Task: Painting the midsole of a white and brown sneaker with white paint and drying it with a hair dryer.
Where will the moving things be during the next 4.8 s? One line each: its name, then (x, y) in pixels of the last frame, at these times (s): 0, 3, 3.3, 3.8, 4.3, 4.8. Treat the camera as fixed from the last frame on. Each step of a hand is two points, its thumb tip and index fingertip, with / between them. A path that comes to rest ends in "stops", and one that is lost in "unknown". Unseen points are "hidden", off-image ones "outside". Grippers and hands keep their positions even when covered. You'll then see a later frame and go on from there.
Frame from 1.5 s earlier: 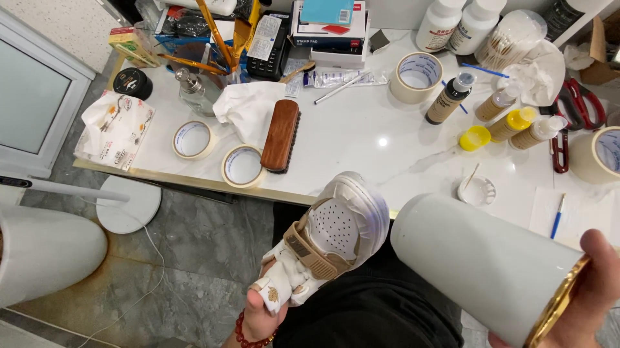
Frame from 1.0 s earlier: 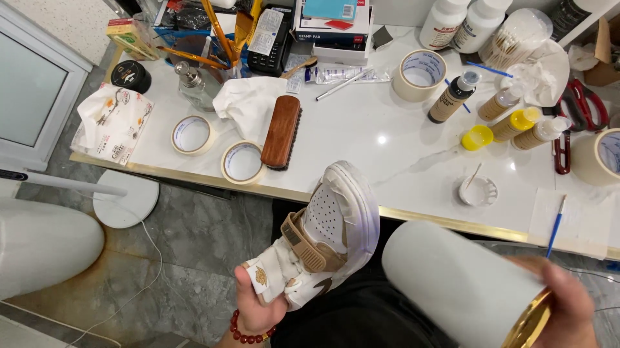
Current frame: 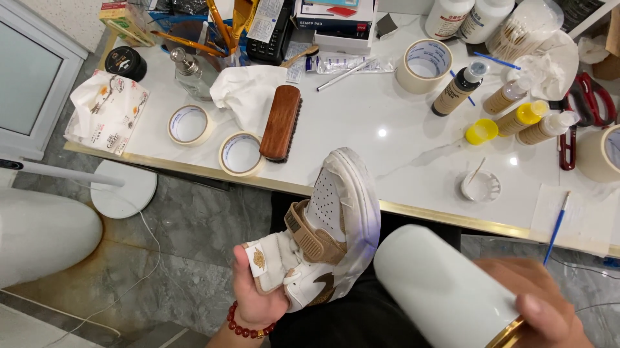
white and brown sneaker: (320, 236) hidden (314, 239) (320, 241) (329, 246) (325, 241)
white hair dryer with gold rim: (448, 290) (463, 255) (476, 259) (481, 270) (469, 303) (470, 300)
right hand: (491, 326)/(508, 285) (487, 319)/(552, 212) (520, 305)/(565, 214) (573, 276)/(489, 251) (522, 332)/(533, 278) (539, 305)/(490, 300)

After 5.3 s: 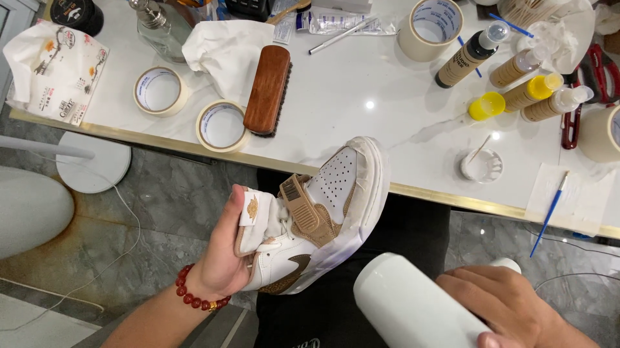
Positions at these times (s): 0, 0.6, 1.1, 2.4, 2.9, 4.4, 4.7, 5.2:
white and brown sneaker: (316, 218) (320, 222) (323, 230) (323, 224) (309, 210) (315, 220) stops
white hair dryer with gold rim: (418, 307) (427, 300) (441, 290) (492, 258) (495, 279) (435, 282) (417, 297) (422, 291)
left hand: (234, 185)/(296, 199) (241, 191)/(298, 203) (247, 198)/(308, 214) (250, 204)/(306, 213) (221, 186)/(288, 198) (231, 204)/(300, 214) (229, 198)/(292, 212) (230, 205)/(299, 214)
right hand: (494, 312)/(445, 279) (511, 301)/(456, 273) (502, 305)/(467, 269) (509, 307)/(521, 248) (519, 308)/(499, 263) (469, 325)/(460, 264) (455, 329)/(447, 287) (454, 327)/(442, 276)

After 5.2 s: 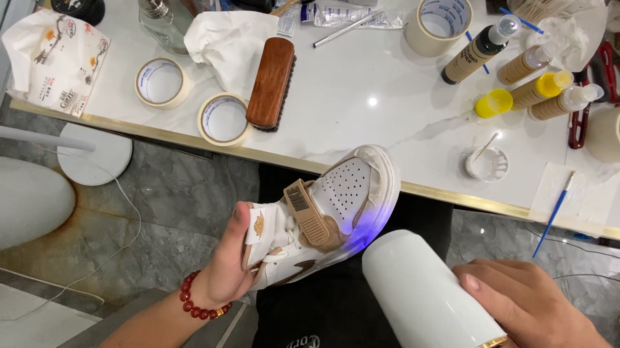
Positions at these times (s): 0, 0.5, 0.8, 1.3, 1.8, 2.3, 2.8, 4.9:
white and brown sneaker: (322, 219) (318, 222) (317, 225) (315, 228) (313, 231) (310, 235) (307, 237) (320, 217)
white hair dryer with gold rim: (429, 294) (446, 286) (450, 285) (504, 237) (510, 222) (513, 189) (515, 182) hidden
left hand: (237, 202)/(305, 213) (242, 217)/(300, 217) (242, 222)/(299, 220) (248, 237)/(301, 246) (251, 255)/(296, 266) (279, 308)/(302, 248) (297, 328)/(301, 258) (245, 233)/(302, 227)
right hand: (461, 331)/(452, 280) (462, 319)/(475, 253) (468, 313)/(487, 246) (519, 265)/(515, 241) (528, 265)/(511, 245) (542, 234)/(512, 223) (550, 226)/(525, 220) unknown

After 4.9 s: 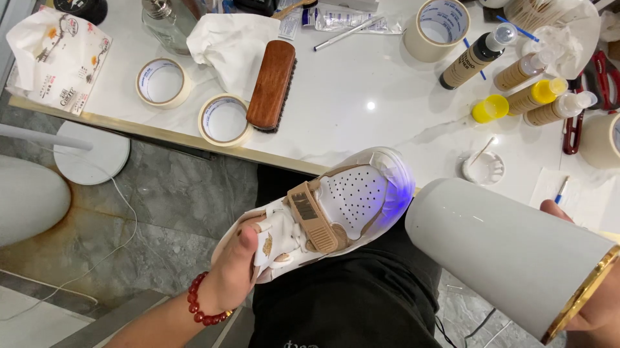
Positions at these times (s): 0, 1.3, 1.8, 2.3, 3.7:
white hair dryer with gold rim: hidden (412, 313) (412, 306) (409, 300) (483, 282)
left hand: (245, 231)/(300, 227) (221, 193)/(286, 213) (221, 197)/(291, 207) (211, 215)/(284, 218) (225, 296)/(283, 215)

